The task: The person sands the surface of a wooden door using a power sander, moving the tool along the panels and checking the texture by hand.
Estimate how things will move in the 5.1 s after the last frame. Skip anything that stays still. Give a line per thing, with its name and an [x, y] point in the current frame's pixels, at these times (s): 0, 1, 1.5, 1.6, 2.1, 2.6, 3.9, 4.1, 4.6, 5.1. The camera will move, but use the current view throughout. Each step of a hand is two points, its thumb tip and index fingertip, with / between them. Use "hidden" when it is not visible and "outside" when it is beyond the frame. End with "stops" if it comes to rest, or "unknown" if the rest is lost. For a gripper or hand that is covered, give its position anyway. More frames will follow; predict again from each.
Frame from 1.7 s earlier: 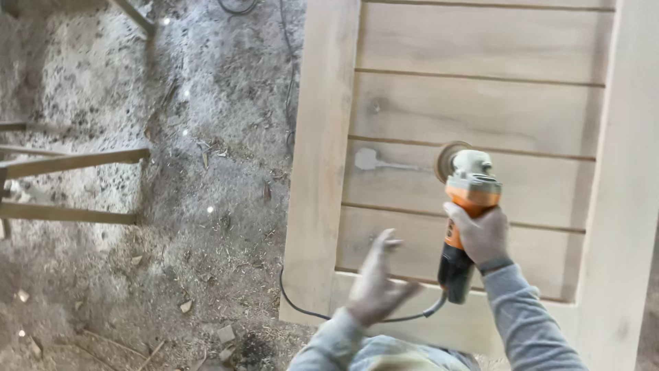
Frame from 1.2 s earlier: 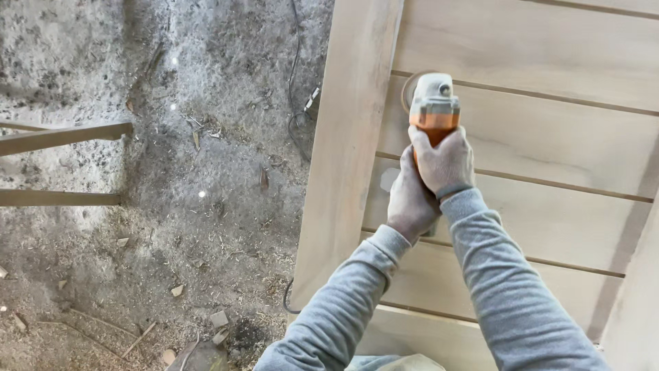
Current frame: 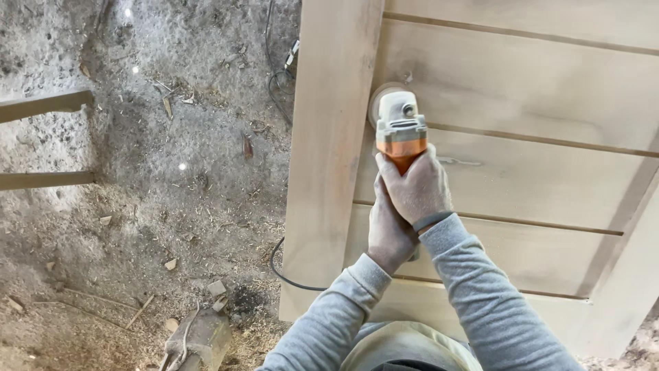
orange and grey corded power sander: [402, 157] [566, 190] [631, 191] [641, 173] [632, 171] [622, 193] [442, 146] [406, 137] [480, 161] [591, 186]
left hand: [435, 210]/[385, 167] [607, 246]/[549, 192] outside/[610, 196] outside/[620, 178] outside/[615, 174] outside/[609, 196] [472, 199]/[424, 157] [446, 187]/[398, 156] [526, 217]/[481, 178] [645, 246]/[577, 197]
right hand: [376, 151]/[410, 146] [547, 184]/[572, 183] [612, 180]/[620, 185] [620, 162]/[623, 169] [611, 164]/[621, 173] [591, 184]/[597, 190] [418, 144]/[448, 141] [385, 141]/[414, 132] [465, 162]/[493, 155] [569, 186]/[590, 185]

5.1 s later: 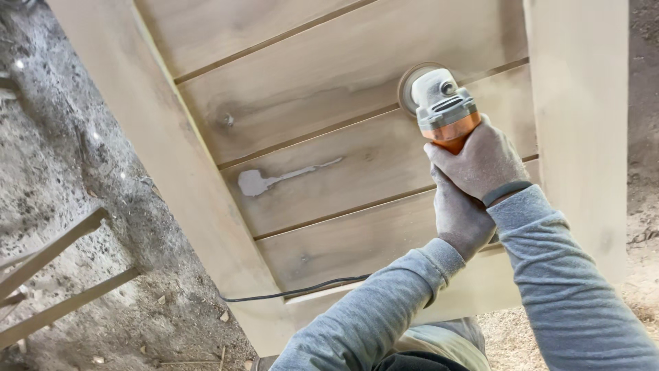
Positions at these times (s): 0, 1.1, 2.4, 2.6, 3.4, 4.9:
orange and grey corded power sander: [454, 138] [403, 122] [305, 155] [356, 140] [498, 99] [234, 152]
left hand: [516, 188]/[450, 151] [438, 178]/[391, 135] [358, 195]/[308, 165] [411, 185]/[352, 151] [540, 165]/[475, 113] [284, 192]/[238, 168]
right hand: [431, 149]/[461, 132] [380, 130]/[398, 121] [283, 166]/[312, 142] [333, 151]/[364, 133] [471, 101]/[486, 94] [215, 165]/[246, 143]

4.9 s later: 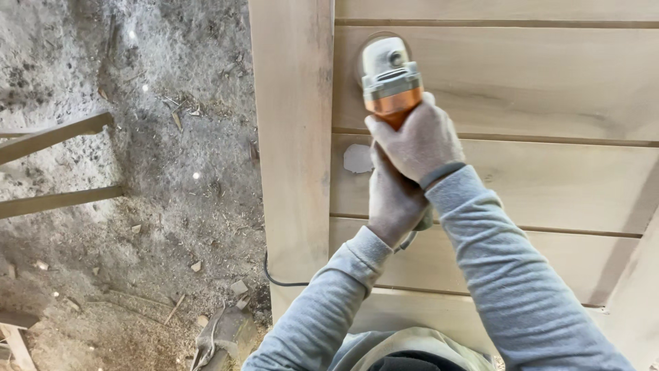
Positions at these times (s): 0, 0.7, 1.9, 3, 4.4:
orange and grey corded power sander: [395, 111] [552, 145] [611, 116] [361, 104] outside
left hand: [445, 171]/[385, 131] [610, 208]/[536, 155] [627, 193]/[575, 127] [419, 160]/[363, 126] outside/[654, 93]
right hand: [371, 119]/[405, 107] [527, 145]/[550, 139] [583, 111]/[589, 108] [334, 114]/[373, 96] outside

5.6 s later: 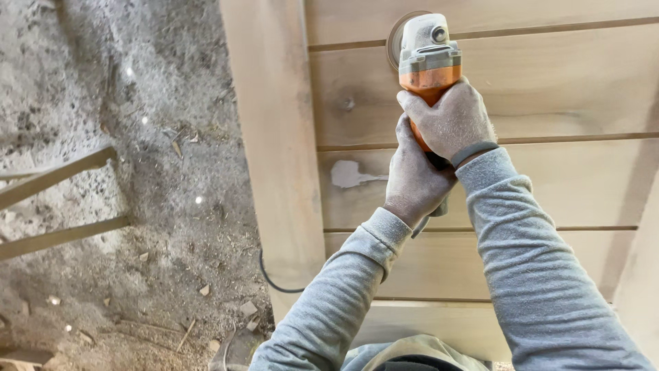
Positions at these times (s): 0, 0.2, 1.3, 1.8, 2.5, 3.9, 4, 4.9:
orange and grey corded power sander: [430, 89] [394, 87] [574, 108] outside [600, 90] outside [639, 140] [447, 160]
left hand: [473, 160]/[413, 111] [437, 155]/[380, 111] [644, 178]/[560, 128] outside/[648, 96] [628, 166]/[562, 111] outside/[610, 145] [652, 216]/[593, 143] [518, 211]/[460, 176]
right hand: [401, 95]/[429, 87] [363, 92]/[397, 84] [546, 110]/[576, 109] [655, 67]/[658, 71] [572, 81]/[576, 83] [631, 133]/[633, 132] [610, 132]/[615, 130] [431, 167]/[458, 156]

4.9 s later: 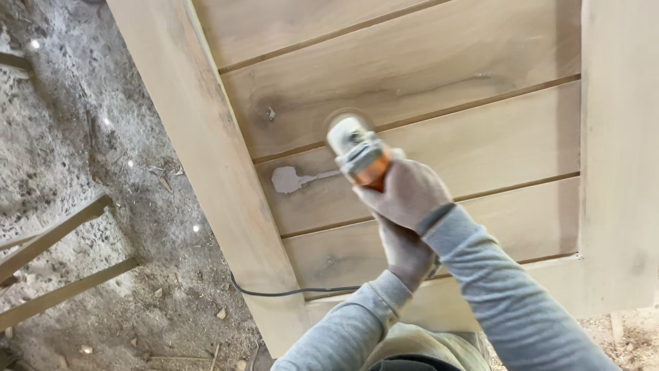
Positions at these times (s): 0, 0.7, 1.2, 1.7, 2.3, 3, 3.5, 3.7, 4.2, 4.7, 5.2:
orange and grey corded power sander: [375, 176] [385, 157] [258, 121] [277, 174] [367, 171] [540, 148] [535, 214] [534, 228] [482, 236] [379, 241] [272, 195]
left hand: [444, 217]/[394, 186] [416, 212]/[368, 169] [299, 177]/[249, 137] [312, 222]/[272, 187] [410, 220]/[353, 179] [576, 219]/[517, 163] [559, 277]/[514, 220] [549, 293]/[511, 233] [482, 298]/[458, 238] [392, 296]/[362, 245] [300, 244]/[264, 206]
right hand: [358, 187]/[385, 169] [362, 160]/[384, 157] [237, 131]/[264, 116] [251, 182]/[276, 167] [344, 178]/[377, 164] [512, 150]/[525, 147] [509, 211]/[521, 211] [506, 223]/[521, 222] [458, 231]/[468, 227] [350, 239]/[371, 235] [255, 202]/[285, 186]

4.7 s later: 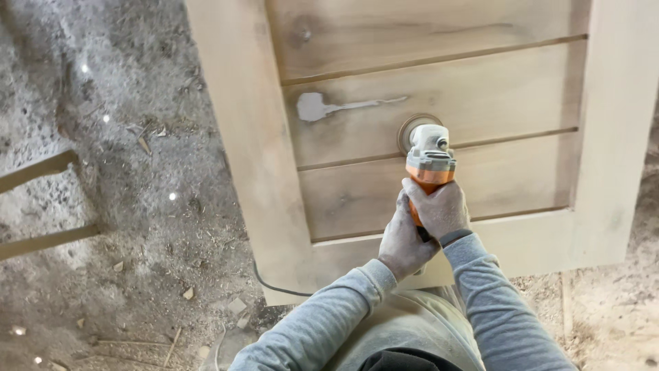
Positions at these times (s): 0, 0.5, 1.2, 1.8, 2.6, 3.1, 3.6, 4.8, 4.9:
orange and grey corded power sander: [430, 181] [323, 129] [318, 173] [354, 195] [490, 197] [556, 176] [473, 173] [406, 183] [420, 182]
left hand: [443, 234]/[409, 188] [355, 177]/[311, 142] [354, 217]/[309, 184] [394, 236]/[345, 206] [524, 247]/[473, 203] [548, 239]/[519, 175] [483, 229]/[448, 178] [463, 225]/[428, 194] [476, 225]/[432, 194]
right hand: [403, 178]/[418, 177] [304, 136]/[332, 124] [297, 180]/[323, 165] [334, 202]/[362, 190] [468, 198]/[483, 193] [531, 172]/[536, 169] [449, 174]/[458, 170] [384, 188]/[412, 173] [400, 187]/[427, 171]

